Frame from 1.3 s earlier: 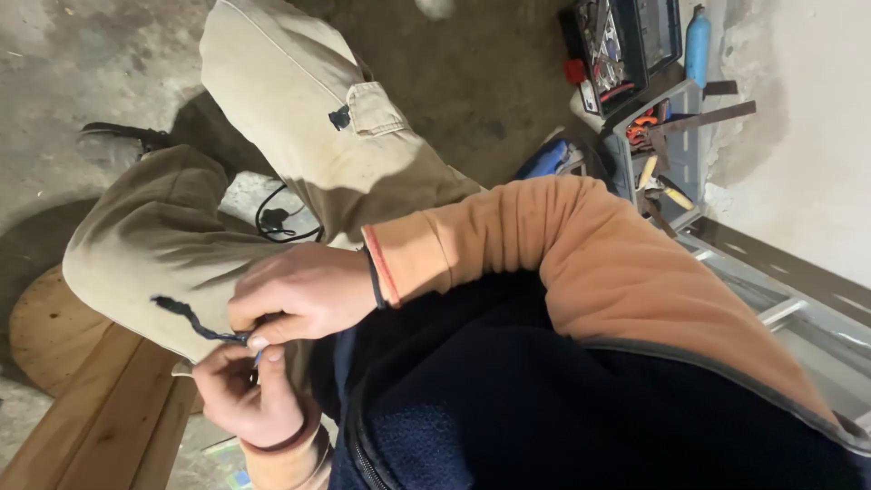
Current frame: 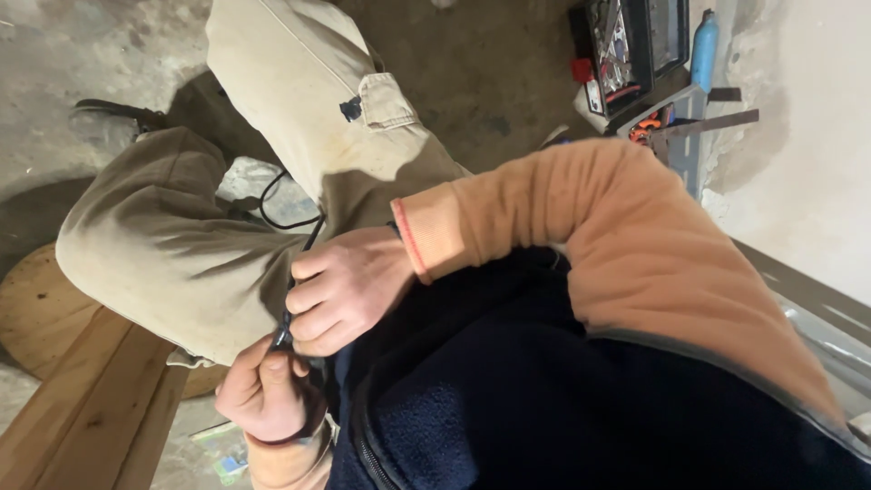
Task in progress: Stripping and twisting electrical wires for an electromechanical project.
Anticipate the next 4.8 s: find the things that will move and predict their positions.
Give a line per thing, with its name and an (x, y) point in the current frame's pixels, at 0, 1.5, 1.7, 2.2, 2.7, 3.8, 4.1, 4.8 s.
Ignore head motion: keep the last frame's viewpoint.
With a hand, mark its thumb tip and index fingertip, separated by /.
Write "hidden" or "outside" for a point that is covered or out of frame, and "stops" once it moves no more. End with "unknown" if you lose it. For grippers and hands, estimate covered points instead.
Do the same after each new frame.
black electrical cable: (283, 331) (302, 305) (324, 317) (299, 329) (278, 330) (316, 327) (304, 324) (302, 292)
strip of black electrical tape: hidden (324, 313) (306, 312) (271, 316) (219, 293) (340, 313) (326, 315) (340, 305)
left hand: (275, 353)/(284, 336) (298, 317)/(277, 319) (271, 324)/(264, 330) (297, 344)/(239, 328) (292, 332)/(268, 339) (301, 330)/(329, 324) (274, 328)/(312, 331) (321, 303)/(307, 299)
right hand: (322, 341)/(302, 339) (327, 288)/(317, 274) (361, 309)/(356, 296) (331, 320)/(328, 314) (251, 323)/(273, 305) (378, 339)/(359, 354) (365, 340)/(338, 353) (320, 291)/(315, 283)

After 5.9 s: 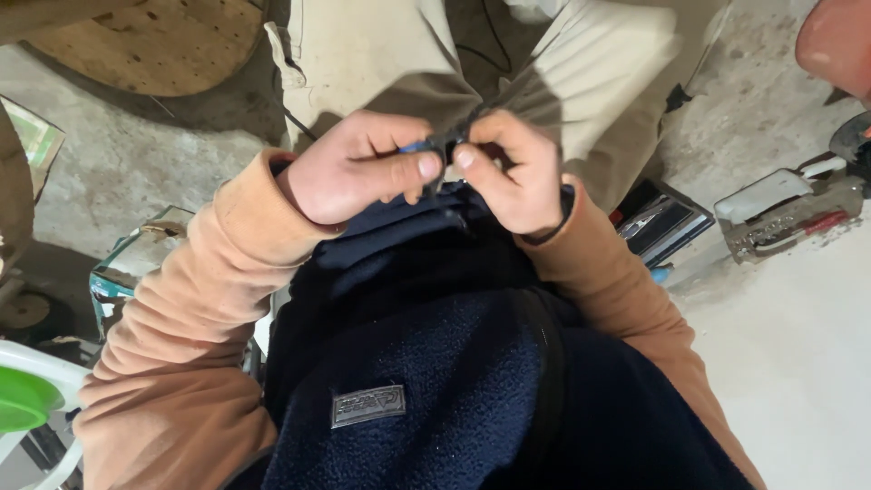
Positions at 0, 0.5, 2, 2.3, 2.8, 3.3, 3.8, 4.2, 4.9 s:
black electrical cable: (442, 142) (442, 157) (454, 144) (457, 136) (436, 102) (459, 143) (474, 182) (463, 180) (470, 151)
strip of black electrical tape: (441, 184) (430, 138) (471, 76) (516, 72) (440, 173) (440, 124) (447, 118) (492, 101) (538, 226)
left hand: (431, 157)/(428, 183) (440, 206)/(426, 202) (447, 163)/(432, 156) (443, 154)/(417, 168) (406, 109)/(419, 142) (424, 148)/(427, 157) (459, 206)/(432, 208) (456, 196)/(430, 200) (441, 130)/(424, 147)
right hand: (461, 154)/(467, 148) (432, 121)/(430, 123) (465, 125)/(472, 116) (478, 118)/(492, 105) (463, 183)/(445, 173) (444, 167)/(456, 137) (431, 142)/(478, 124) (483, 186)/(468, 158) (477, 236)/(484, 217)

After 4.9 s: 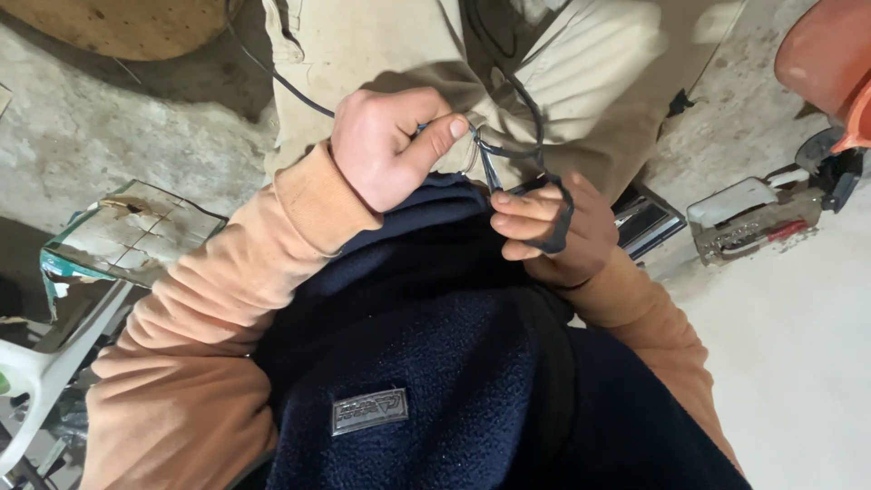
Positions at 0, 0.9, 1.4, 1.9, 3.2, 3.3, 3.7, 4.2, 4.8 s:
black electrical cable: (490, 147) (518, 124) (501, 123) (493, 117) (496, 88) (489, 89) (490, 111) (450, 165) (526, 117)
strip of black electrical tape: (555, 229) (545, 225) (469, 168) (506, 26) (493, 154) (502, 116) (529, 68) (523, 96) (520, 16)
left hand: (463, 123)/(441, 140) (500, 135)/(481, 146) (484, 142)/(483, 114) (492, 157)/(503, 90) (460, 158)/(494, 126) (493, 166)/(519, 127) (556, 35)/(529, 33) (592, 158)/(626, 93) (520, 107)/(518, 49)
right hand: (491, 236)/(499, 217) (490, 219)/(494, 204) (560, 157)/(544, 130) (519, 124)/(542, 106) (587, 70)/(580, 77) (579, 78)/(572, 85) (561, 131)/(552, 138) (515, 159)/(508, 165) (542, 125)/(551, 131)

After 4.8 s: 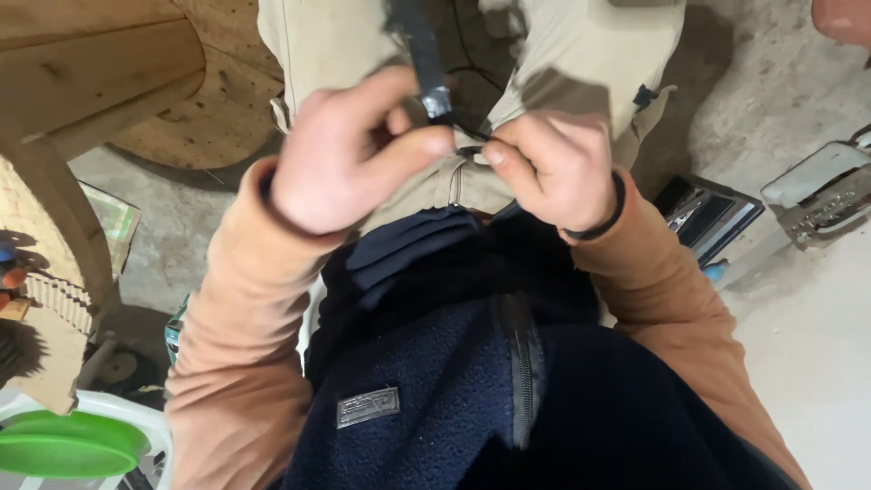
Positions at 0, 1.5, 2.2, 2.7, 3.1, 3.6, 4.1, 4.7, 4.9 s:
black electrical cable: (465, 133) (413, 227) (451, 146) (461, 152) (467, 172) (391, 124) (323, 108) stops
strip of black electrical tape: (425, 61) hidden (385, 200) (257, 147) (281, 142) (211, 144) (328, 159) (362, 166) (415, 153)
right hand: (489, 136)/(501, 139) (464, 227)/(467, 226) (505, 160)/(498, 143) (483, 155)/(485, 147) (478, 192)/(482, 184) (549, 104)/(545, 101) (363, 169)/(369, 153) (372, 157)/(369, 146) (394, 130)/(391, 132)

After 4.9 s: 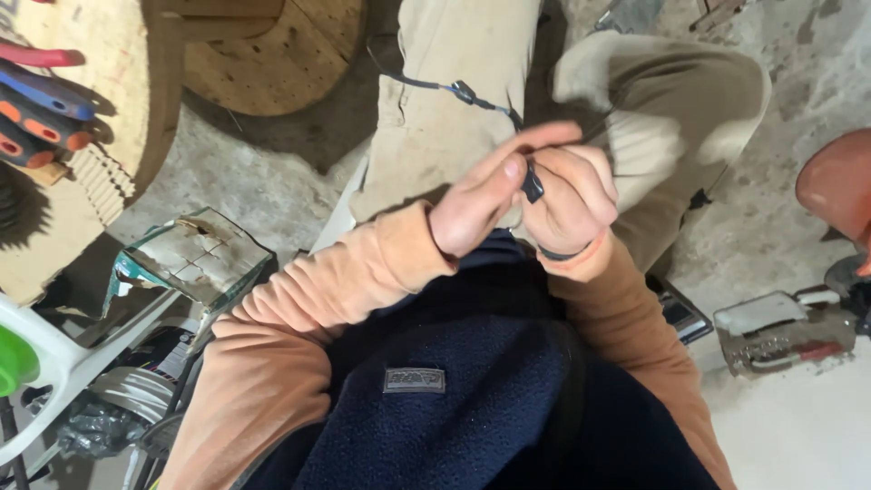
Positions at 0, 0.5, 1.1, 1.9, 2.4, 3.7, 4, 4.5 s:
black electrical cable: (483, 103) (483, 103) (483, 103) (483, 103) (482, 179) (484, 166) (475, 142) (539, 156)
left hand: (513, 162)/(548, 126) (515, 149)/(554, 122) (491, 142)/(576, 114) (534, 179)/(551, 161) (484, 197)/(495, 151) (457, 173)/(469, 146) (402, 126)/(412, 91) (511, 164)/(529, 130)
right hand: (518, 159)/(522, 159) (527, 207)/(550, 166) (503, 203)/(565, 108) (535, 191)/(549, 141) outside/(826, 59) (541, 152)/(536, 116) (505, 172)/(513, 142) (575, 166)/(578, 151)

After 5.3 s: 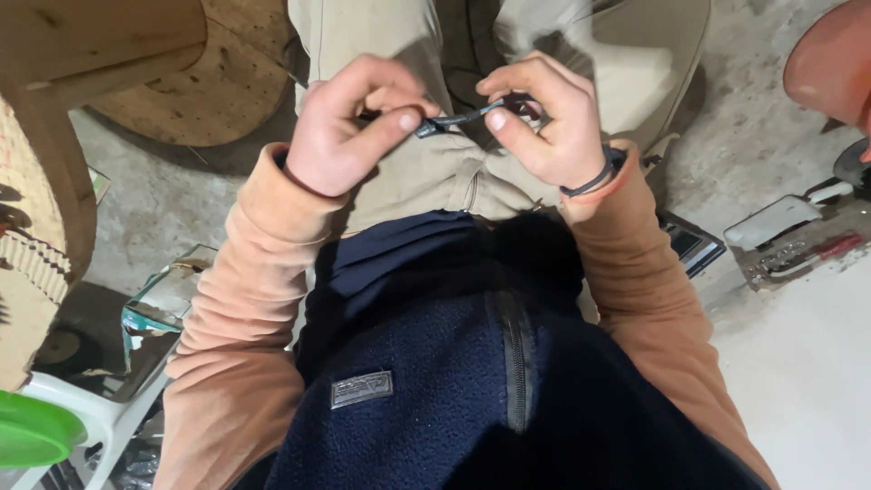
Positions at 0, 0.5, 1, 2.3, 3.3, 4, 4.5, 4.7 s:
black electrical cable: (456, 118) (450, 126) (436, 138) (456, 146) (440, 132) (452, 162) (443, 170) (435, 168)
left hand: (419, 128)/(418, 107) (426, 117)/(432, 93) (419, 133)/(446, 95) (437, 160)/(434, 144) (414, 140)/(413, 145) (433, 161)/(439, 146) (431, 151)/(449, 147) (409, 152)/(426, 144)
right hand: (495, 110)/(493, 88) (449, 151)/(456, 129) (445, 134)/(440, 132) (468, 152)/(472, 127) (441, 139)/(442, 123) (463, 209)/(457, 208) (446, 203)/(430, 196) (466, 215)/(456, 202)

